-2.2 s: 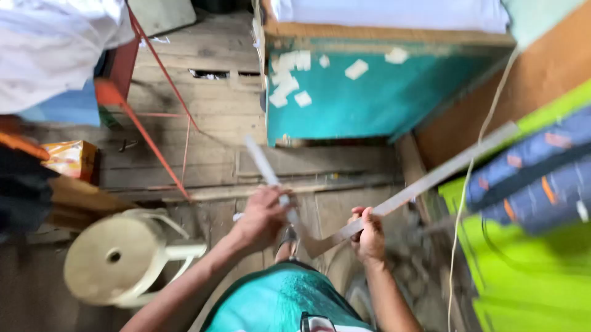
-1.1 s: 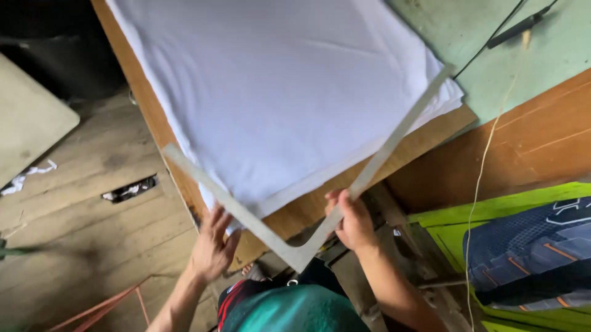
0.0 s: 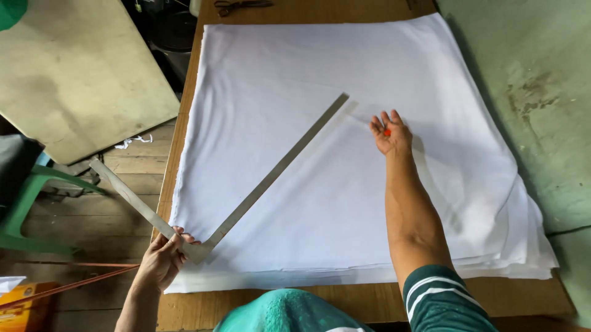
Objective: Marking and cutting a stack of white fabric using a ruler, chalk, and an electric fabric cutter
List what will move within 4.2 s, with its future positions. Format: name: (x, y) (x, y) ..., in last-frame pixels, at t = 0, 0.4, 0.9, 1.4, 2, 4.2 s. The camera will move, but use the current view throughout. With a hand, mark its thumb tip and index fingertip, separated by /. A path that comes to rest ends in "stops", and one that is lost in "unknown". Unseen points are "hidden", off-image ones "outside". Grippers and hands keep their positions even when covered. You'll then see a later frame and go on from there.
L-shaped metal ruler: (260, 189) (258, 204) (272, 243) (254, 251) (274, 255) (307, 170)
orange tailor's chalk: (387, 133) (500, 218) (413, 303) (370, 319) (435, 295) (434, 249)
left hand: (177, 233)/(180, 232) (167, 235)/(171, 235) (156, 237)/(163, 229) (172, 229)/(175, 228) (190, 237)/(192, 240) (247, 187)/(251, 187)
right hand: (386, 120)/(394, 110) (498, 196)/(517, 197) (415, 282)/(412, 271) (369, 322)/(369, 293) (430, 294)/(430, 295) (438, 250)/(440, 261)

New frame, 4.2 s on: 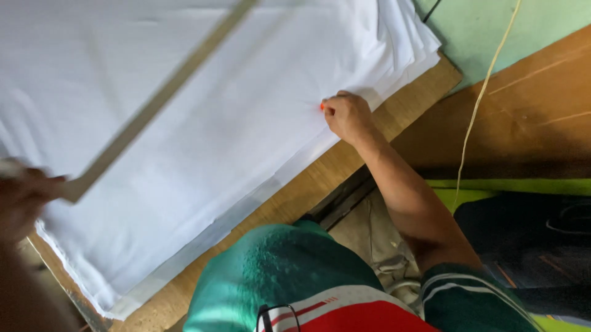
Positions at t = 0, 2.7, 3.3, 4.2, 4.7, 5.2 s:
L-shaped metal ruler: (148, 113) (23, 43) (69, 57) outside outside (148, 32)
orange tailor's chalk: (322, 107) (301, 83) outside outside outside (234, 2)
left hand: (86, 179)/(93, 176) outside outside (16, 1)/outside outside (169, 112)/(168, 111)
right hand: (327, 106)/(333, 114) (297, 71)/(302, 68) outside outside outside (203, 110)/(203, 123)

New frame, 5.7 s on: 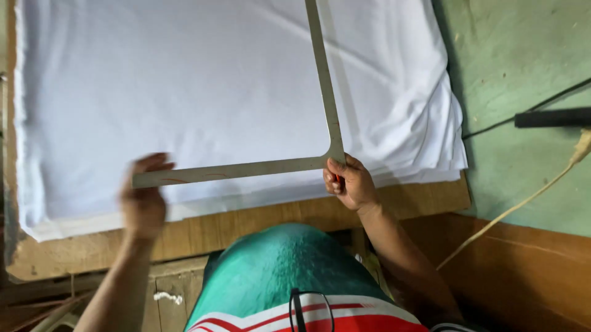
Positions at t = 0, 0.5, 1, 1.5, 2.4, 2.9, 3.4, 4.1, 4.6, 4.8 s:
L-shaped metal ruler: (327, 92) (323, 104) (333, 114) (333, 100) (304, 95) (321, 77) (324, 60) (320, 69) (320, 88) (322, 111)
orange tailor's chalk: (339, 181) (333, 193) hidden hidden hidden hidden hidden (361, 204) hidden hidden
left hand: (148, 174)/(162, 159) (243, 186)/(245, 176) (256, 184)/(257, 171) (261, 181)/(264, 167) outside outside (312, 20)/outside (263, 180)/(267, 171) (259, 177)/(260, 168) (270, 189)/(272, 177)
right hand: (329, 159)/(334, 167) (322, 170)/(326, 182) (350, 187)/(352, 156) (349, 184)/(344, 158) unknown

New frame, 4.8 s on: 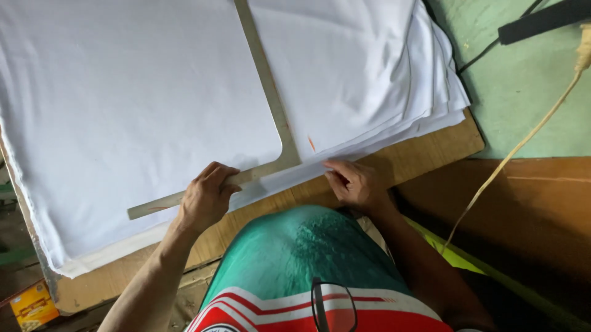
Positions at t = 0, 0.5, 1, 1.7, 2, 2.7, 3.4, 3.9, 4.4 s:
L-shaped metal ruler: (270, 90) (281, 93) (229, 81) (277, 93) (287, 95) (291, 93) (271, 78) (262, 69) (266, 77)
left hand: (239, 185)/(238, 172) (257, 184)/(255, 171) (209, 179)/(204, 167) (246, 182)/(246, 171) (255, 183)/(254, 170) (262, 178)/(258, 168) (252, 188)/(250, 176) (233, 156)/(237, 147) (243, 164)/(241, 152)
right hand: (327, 174)/(322, 163) (323, 175)/(316, 159) (325, 176)/(321, 165) (323, 175)/(318, 164) (324, 175)/(319, 158) (319, 172)/(310, 152) (317, 185)/(310, 160) (316, 183)/(310, 167) (309, 184)/(308, 172)

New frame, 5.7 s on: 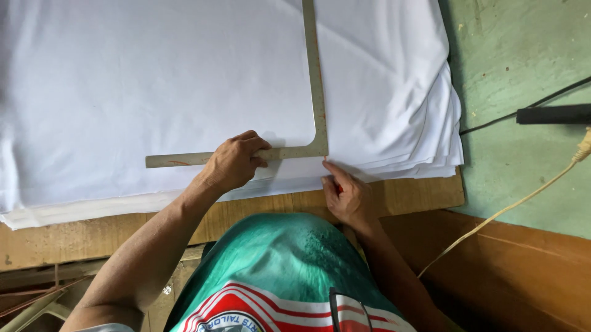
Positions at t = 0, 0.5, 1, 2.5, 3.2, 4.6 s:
L-shaped metal ruler: (316, 78) (317, 75) (316, 78) (321, 110) (340, 115) (344, 102)
left hand: (265, 161)/(269, 149) (265, 161)/(270, 150) (266, 162)/(269, 150) (265, 179)/(268, 168) (284, 181)/(286, 168) (296, 173)/(293, 163)
right hand: (324, 178)/(323, 163) (322, 168)/(320, 148) (323, 171)/(322, 151) (345, 192)/(345, 182) (347, 185)/(348, 167) (357, 175)/(354, 159)

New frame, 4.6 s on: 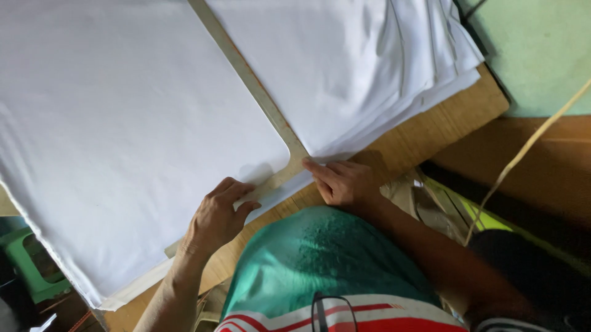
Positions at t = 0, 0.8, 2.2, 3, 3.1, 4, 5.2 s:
L-shaped metal ruler: (263, 100) (237, 80) (247, 77) (248, 90) (246, 89) (202, 70) (223, 77)
orange tailor's chalk: hidden hidden hidden (339, 199) (341, 198) outside (227, 78)
left hand: (257, 200)/(252, 189) (192, 13)/outside (194, 10)/outside (227, 57)/(204, 18) (221, 54)/(201, 18) (194, 57)/outside (204, 55)/outside
right hand: (317, 175)/(302, 162) (310, 171)/(295, 159) (322, 170)/(303, 155) (335, 208)/(320, 181) (340, 204)/(328, 178) outside (230, 82)/(247, 86)

